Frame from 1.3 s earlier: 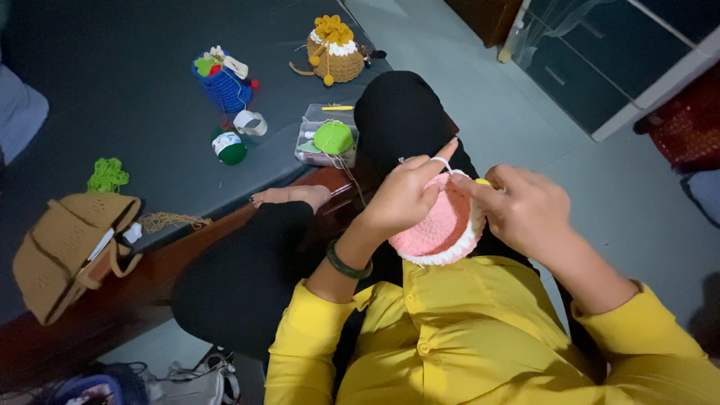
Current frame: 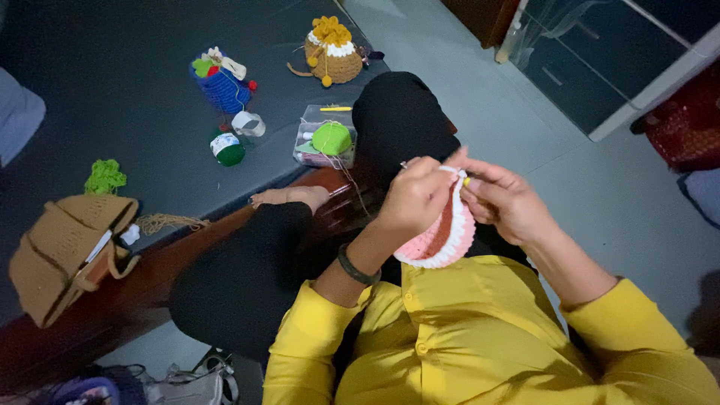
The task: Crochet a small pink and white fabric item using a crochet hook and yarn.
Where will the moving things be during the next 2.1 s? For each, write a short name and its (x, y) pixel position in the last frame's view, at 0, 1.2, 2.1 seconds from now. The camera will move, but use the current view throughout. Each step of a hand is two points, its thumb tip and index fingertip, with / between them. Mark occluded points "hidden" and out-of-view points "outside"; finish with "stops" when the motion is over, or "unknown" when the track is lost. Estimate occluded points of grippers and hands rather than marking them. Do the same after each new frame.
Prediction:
yellow crochet hook: (467, 181) (493, 182) (465, 185)
left hand: (448, 184)/(450, 187) (448, 193)/(453, 146) (452, 185)/(452, 174)
right hand: (472, 185)/(457, 160) (485, 188)/(463, 181) (470, 186)/(461, 160)

